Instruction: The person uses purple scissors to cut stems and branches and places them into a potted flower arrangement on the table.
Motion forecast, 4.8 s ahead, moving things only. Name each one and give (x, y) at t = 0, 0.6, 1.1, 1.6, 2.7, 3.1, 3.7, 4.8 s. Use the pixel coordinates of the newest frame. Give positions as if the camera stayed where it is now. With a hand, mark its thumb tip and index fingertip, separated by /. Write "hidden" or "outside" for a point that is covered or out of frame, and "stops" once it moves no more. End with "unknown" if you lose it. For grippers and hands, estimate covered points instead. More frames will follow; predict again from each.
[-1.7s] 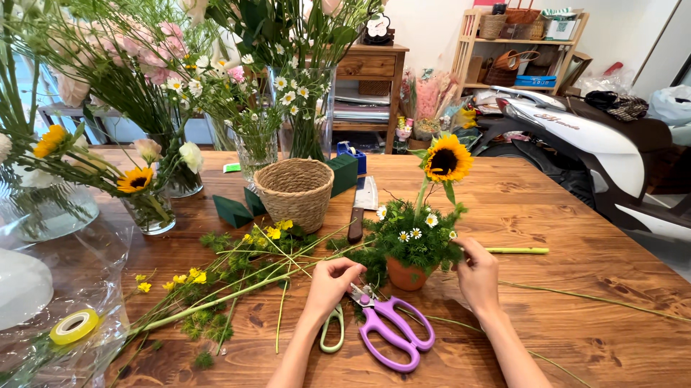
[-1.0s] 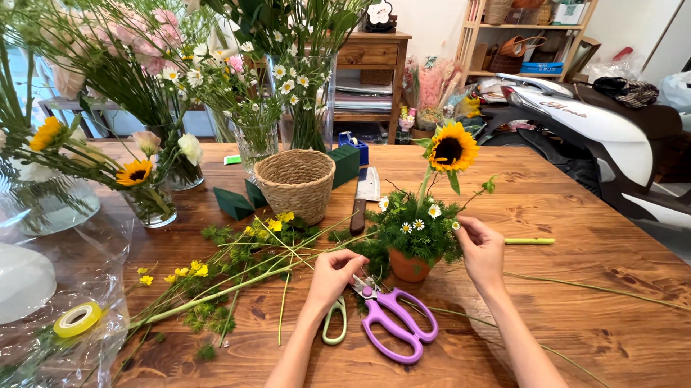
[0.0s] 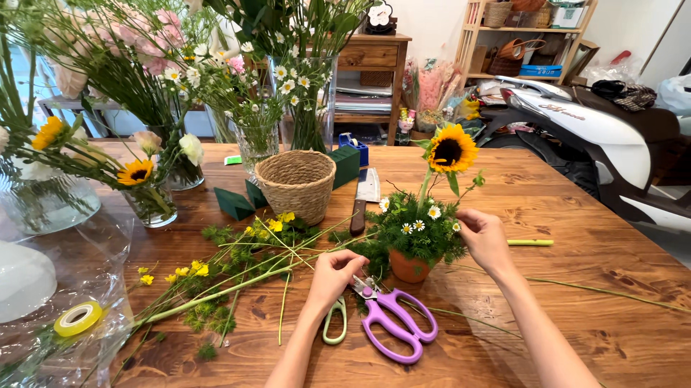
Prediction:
short sprig with green bud: (468, 191) (465, 194) (456, 196) (464, 197) (455, 196) (453, 197) (459, 198) (458, 203)

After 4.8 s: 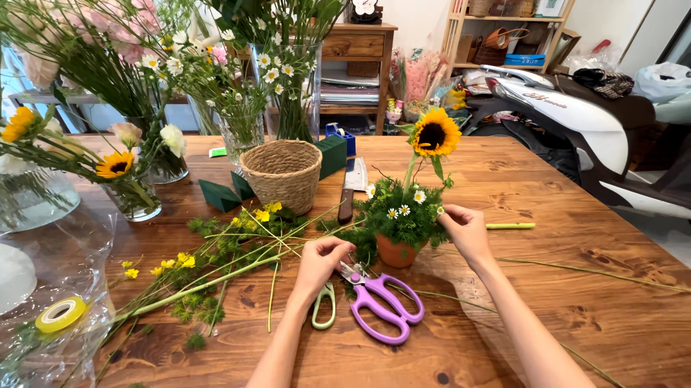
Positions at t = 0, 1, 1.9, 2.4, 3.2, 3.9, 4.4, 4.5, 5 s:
purple scissors: (380, 302) (364, 292) (372, 292) (375, 295) (373, 313) (383, 315) stops
thin wispy twig: hidden hidden hidden hidden (378, 252) (411, 252) (412, 245) (410, 245) (415, 236)
left hand: (350, 246)/(355, 247) (283, 250)/(287, 245) (297, 278)/(306, 272) (314, 267)/(316, 266) (375, 246)/(375, 249) (408, 246)/(411, 252) (413, 241)/(416, 242) (411, 239)/(416, 238) (401, 234)/(405, 229)
right hand: (436, 213)/(433, 210) (367, 303)/(368, 283) (378, 317)/(386, 283) (378, 318)/(388, 285) (385, 295)/(383, 287) (415, 262)/(403, 254) (406, 253)/(402, 240) (406, 251)/(402, 241) (416, 243)/(416, 237)

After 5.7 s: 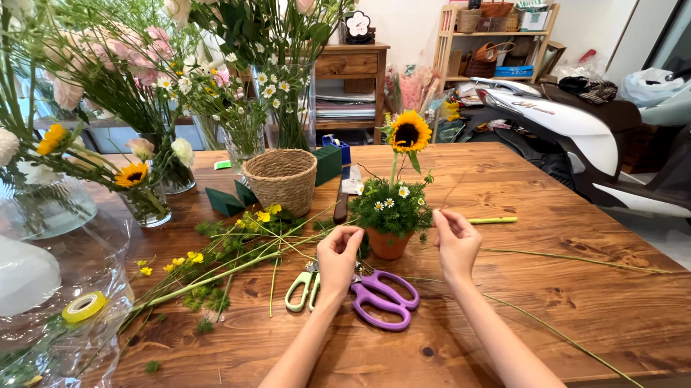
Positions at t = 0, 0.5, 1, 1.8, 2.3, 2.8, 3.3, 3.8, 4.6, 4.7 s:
thin wispy twig: (447, 197) (425, 203) (422, 204) (423, 200) (422, 203) (422, 203) (423, 203) hidden hidden hidden
left hand: (360, 233)/(363, 230) (361, 236)/(364, 233) (363, 238)/(366, 235) (359, 237)/(362, 234) (358, 238)/(361, 235) (358, 236)/(361, 233) (350, 234)/(353, 231) (310, 234)/(312, 231) (324, 253)/(326, 252) (309, 243)/(310, 241)
right hand: (435, 213)/(438, 210) (416, 216)/(418, 211) (415, 218)/(416, 212) (417, 212)/(418, 207) (415, 218)/(415, 213) (416, 217)/(416, 211) (415, 217)/(414, 212) (417, 214)/(416, 211) (381, 314)/(366, 278) (383, 316)/(364, 282)

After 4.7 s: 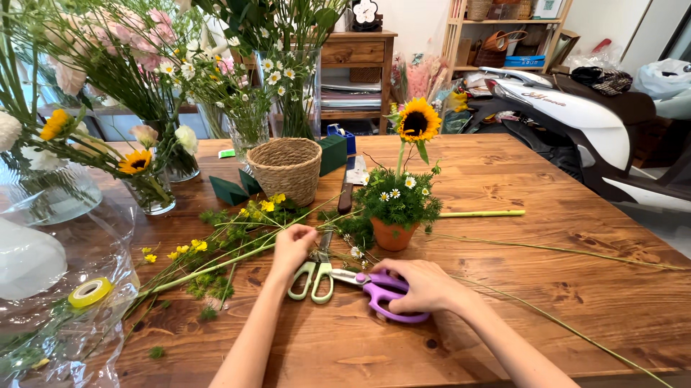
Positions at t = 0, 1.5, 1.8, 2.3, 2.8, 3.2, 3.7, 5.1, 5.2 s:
purple scissors: (383, 292) (391, 267) (389, 270) (387, 271) (386, 273) (385, 274) (383, 275) (368, 277) (367, 276)
long thin curved green stem: (540, 310) (504, 298) stops
left hand: (316, 234)/(316, 232) (313, 229)/(320, 228) (294, 237)/(307, 240) (270, 250)/(296, 239) (292, 237)/(295, 238) (323, 260)/(311, 260) (285, 256)/(293, 253) (331, 241)/(336, 239) (330, 243)/(335, 241)
right hand: (391, 309)/(371, 274) (386, 280)/(386, 246) (388, 283)/(387, 248) (385, 283)/(382, 253) (384, 284)/(382, 254) (384, 286)/(381, 255) (382, 286)/(380, 256) (372, 290)/(366, 258) (370, 290)/(365, 257)

